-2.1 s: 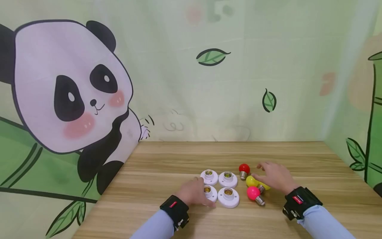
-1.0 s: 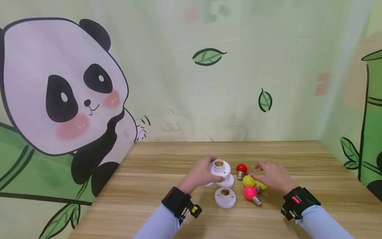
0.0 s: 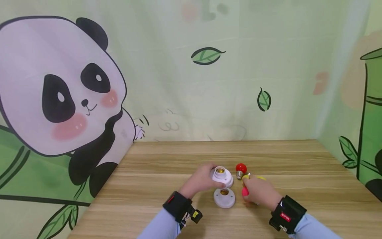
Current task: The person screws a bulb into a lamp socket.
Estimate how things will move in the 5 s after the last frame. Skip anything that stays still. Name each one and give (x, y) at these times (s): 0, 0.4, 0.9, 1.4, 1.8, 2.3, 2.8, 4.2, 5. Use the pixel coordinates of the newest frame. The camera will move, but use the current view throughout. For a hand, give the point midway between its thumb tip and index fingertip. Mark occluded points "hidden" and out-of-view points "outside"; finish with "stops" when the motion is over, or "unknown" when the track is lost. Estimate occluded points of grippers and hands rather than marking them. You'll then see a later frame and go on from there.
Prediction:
pink light bulb: (247, 192) (244, 185) (227, 160) (224, 165) stops
right hand: (240, 186) (236, 181) (220, 156) (218, 160) stops

